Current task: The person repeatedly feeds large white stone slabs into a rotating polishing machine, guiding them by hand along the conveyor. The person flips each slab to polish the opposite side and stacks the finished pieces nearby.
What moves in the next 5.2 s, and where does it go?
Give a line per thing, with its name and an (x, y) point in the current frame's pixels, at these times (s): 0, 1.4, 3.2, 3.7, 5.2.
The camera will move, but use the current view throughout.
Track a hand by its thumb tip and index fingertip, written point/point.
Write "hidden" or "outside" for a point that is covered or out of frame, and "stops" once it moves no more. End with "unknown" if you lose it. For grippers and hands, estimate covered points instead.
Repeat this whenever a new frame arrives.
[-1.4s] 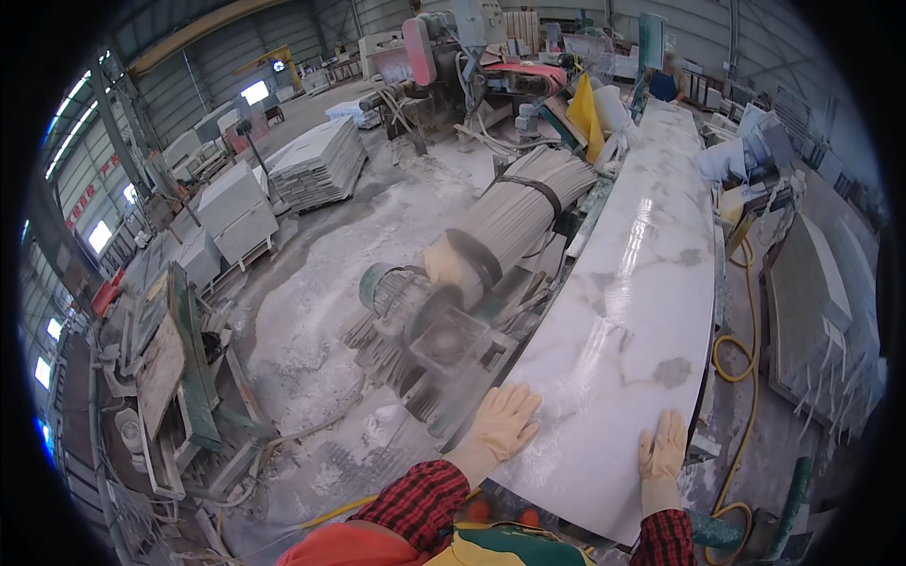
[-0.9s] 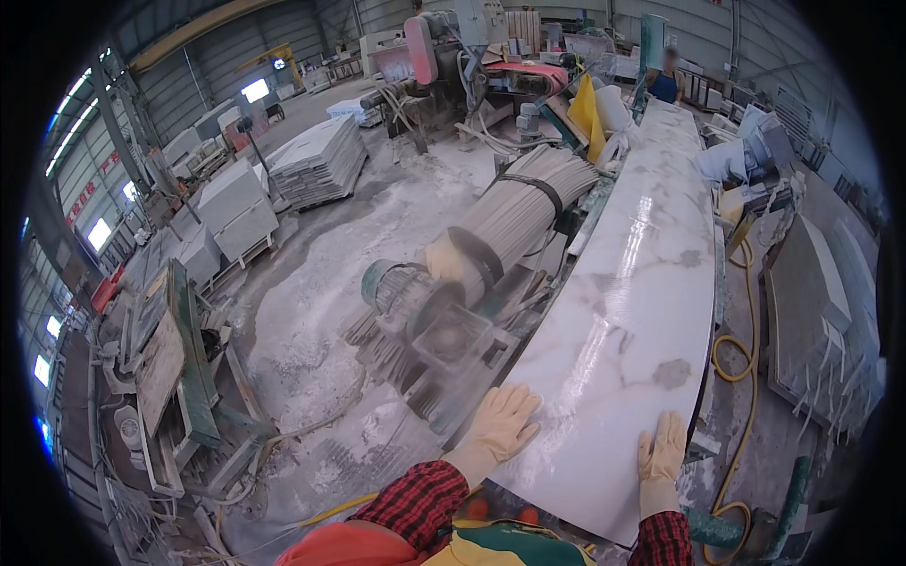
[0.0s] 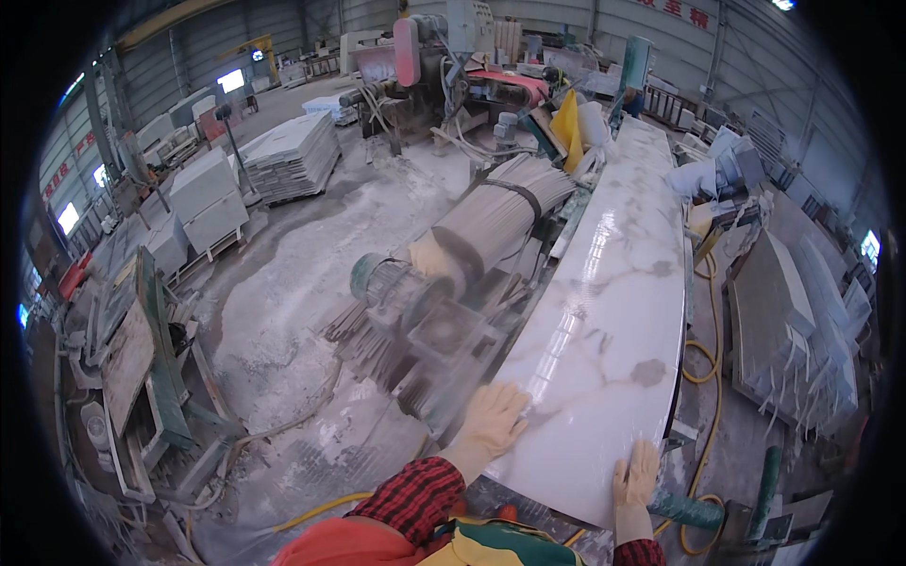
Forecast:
white marble slab with grey patch: (578, 422) (570, 425) (563, 442) (557, 445) (554, 464)
left hand: (525, 422)/(525, 398) (498, 445)/(509, 415) (497, 393)/(504, 368) (528, 352)/(531, 327) (574, 358)/(579, 342)
right hand: (622, 465)/(642, 443) (636, 423)/(658, 404) (589, 538)/(615, 518) (589, 547)/(612, 528) (569, 558)/(608, 565)

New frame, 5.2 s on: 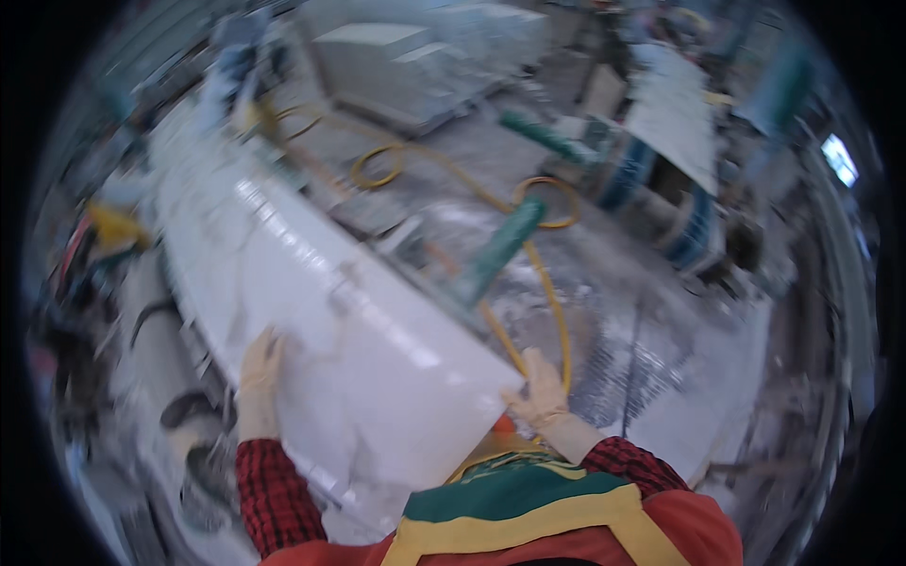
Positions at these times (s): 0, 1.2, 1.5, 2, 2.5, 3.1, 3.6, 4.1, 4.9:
white marble slab with grey patch: (385, 396) (434, 309) (562, 215) (639, 246) (644, 229) (648, 217) (658, 198) (656, 199) (665, 192)
left hand: (282, 342)/(271, 328) (302, 251)/(275, 278) (408, 175)/(392, 208) (552, 196)/(547, 219) (593, 178)/(578, 196) (603, 168)/(588, 183) (608, 159)/(593, 172) (609, 158)/(593, 167) (643, 174)/(645, 157)
right hand: (509, 390)/(532, 350) (504, 398)/(493, 382) (637, 282)/(626, 275) (708, 251)/(706, 258) (699, 250)/(701, 256) (673, 324)/(680, 316) (698, 265)/(692, 276) (680, 291)/(689, 279) (693, 231)/(705, 219)

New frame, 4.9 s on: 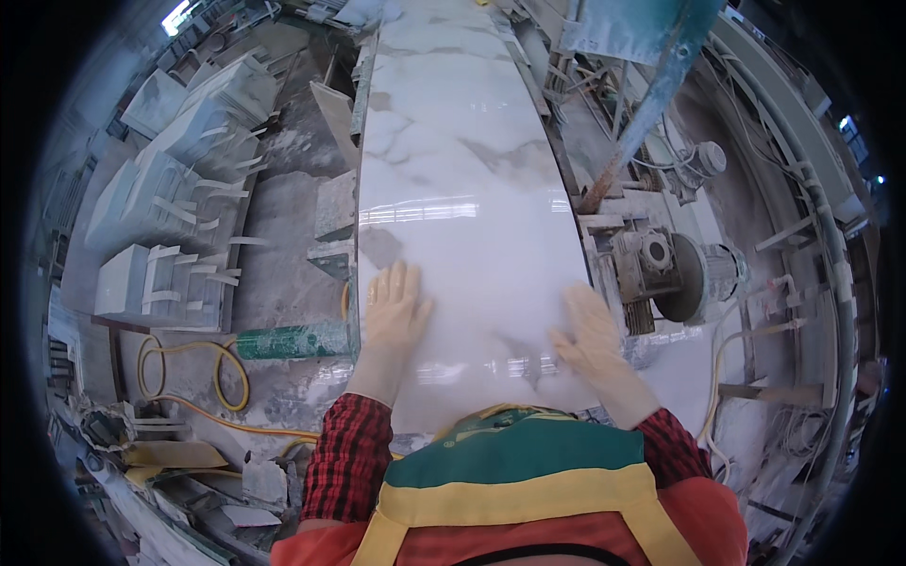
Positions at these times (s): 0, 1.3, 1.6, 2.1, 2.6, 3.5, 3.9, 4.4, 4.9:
white marble slab with grey patch: (478, 308) (444, 301) (460, 314) (472, 342) (450, 365) (463, 313) (452, 356) (442, 402) (429, 303)
left hand: (428, 302)/(414, 268) (386, 417)/(373, 413) (381, 410)/(388, 401) (381, 443)/(391, 436) (357, 524)/(369, 518) (419, 448)/(423, 450) (436, 505)/(435, 502) (486, 537)/(484, 535) (490, 565)/(487, 557)
right hand: (557, 331)/(571, 290) (482, 220)/(493, 186) (461, 236)/(457, 224) (389, 398)/(365, 376) (436, 392)/(412, 375) (567, 364)/(547, 342) (446, 371)/(420, 360) (367, 375)/(360, 372) (369, 335)/(357, 328)

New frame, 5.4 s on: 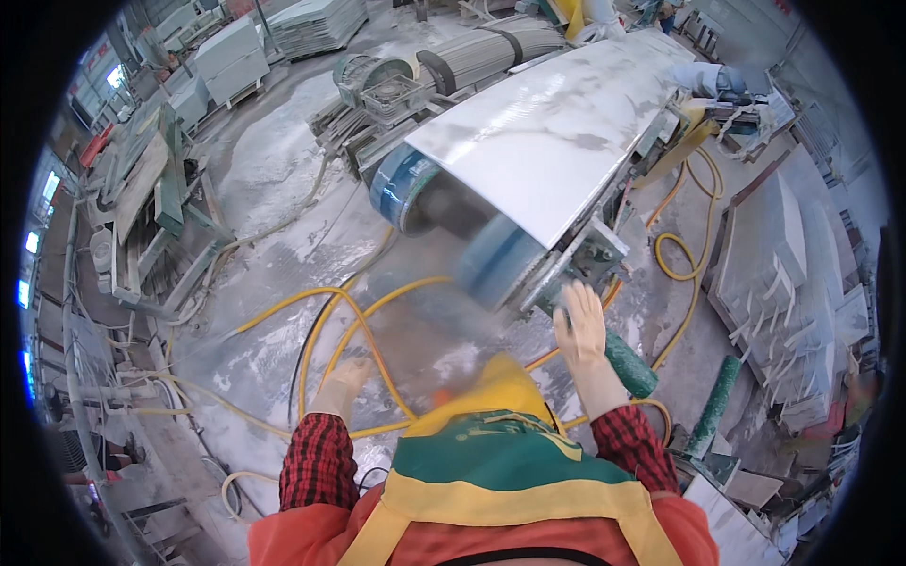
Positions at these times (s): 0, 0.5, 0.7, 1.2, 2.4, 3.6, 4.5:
white marble slab with grey patch and long vein: (524, 158) (518, 161) (513, 166) (525, 152) (521, 166) (514, 179) (509, 179)
left hand: (370, 363)/(367, 367) (356, 317)/(349, 321) (363, 250)/(359, 242) (451, 167)/(463, 141) (466, 158)/(477, 141) (459, 162)/(470, 142) (455, 161)/(464, 144)
right hand: (559, 310)/(570, 288) (533, 208)/(552, 185) (530, 212)/(548, 187) (540, 214)/(561, 194) (578, 208)/(592, 202) (573, 218)/(594, 205) (569, 221)/(592, 209)

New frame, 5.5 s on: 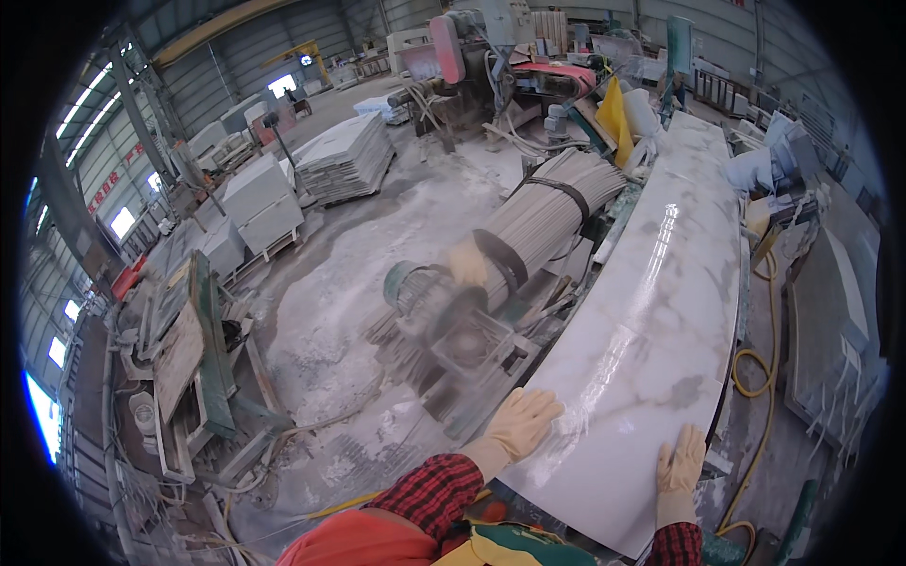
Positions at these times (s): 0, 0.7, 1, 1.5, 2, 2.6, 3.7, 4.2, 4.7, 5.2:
white marble slab with grey patch and long vein: (609, 441) (606, 444) (601, 448) (600, 452) (598, 455) (594, 457) (586, 452) (592, 458) stops
left hand: (547, 425)/(560, 409) (547, 433)/(557, 407) (545, 436)/(555, 411) (542, 440)/(552, 416) (539, 443)/(549, 419) (537, 447)/(548, 423) (512, 453)/(525, 428) (511, 456)/(525, 430) (542, 386)/(552, 361) (520, 409)/(528, 379)
right hand: (667, 448)/(690, 426) (664, 452)/(687, 430) (663, 456)/(686, 433) (664, 458)/(683, 439) (663, 462)/(682, 444) (642, 507)/(669, 490) (677, 423)/(701, 407) (608, 551)/(640, 532) (594, 565)/(627, 548) outside/(624, 551)

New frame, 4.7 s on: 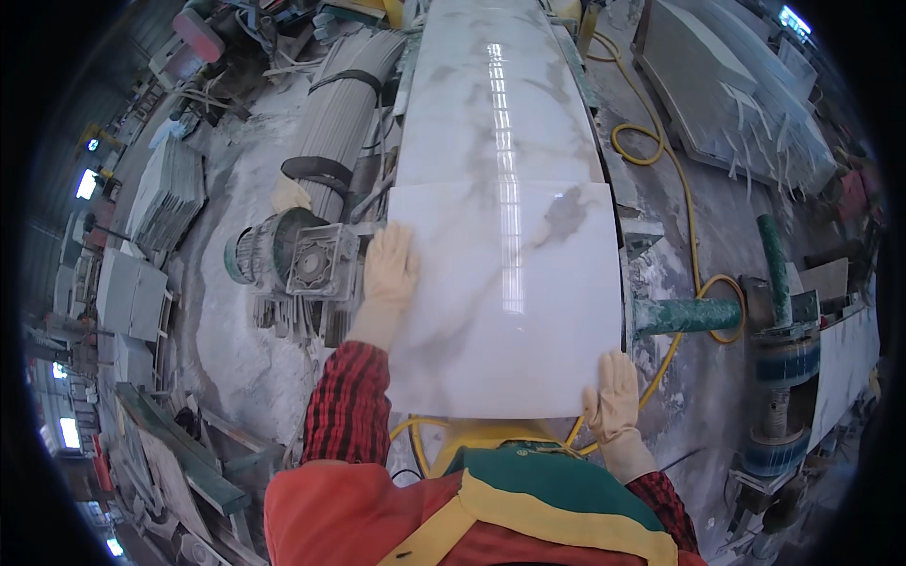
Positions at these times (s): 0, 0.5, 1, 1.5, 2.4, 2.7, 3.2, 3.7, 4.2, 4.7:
white marble slab with grey patch and long vein: (505, 294) (506, 298) (499, 299) (514, 310) (594, 307) (743, 323) (754, 413) (762, 414) (777, 408) (790, 401)
left hand: (414, 255)/(407, 227) (409, 288)/(397, 258) (386, 437)/(390, 411) (461, 194)/(455, 182) (516, 159)/(481, 150) (678, 203)/(649, 209) (753, 333)/(734, 334) (767, 342)/(749, 335) (785, 340)/(772, 338) (793, 336)/(779, 333)
right hand: (589, 391)/(608, 357) (588, 396)/(606, 362) (583, 402)/(600, 370) (583, 402)/(600, 376) (574, 409)/(574, 401) (733, 421)/(728, 415) (769, 459)/(764, 458) (762, 472)/(758, 472) (735, 487)/(726, 491) (758, 474)/(748, 478)

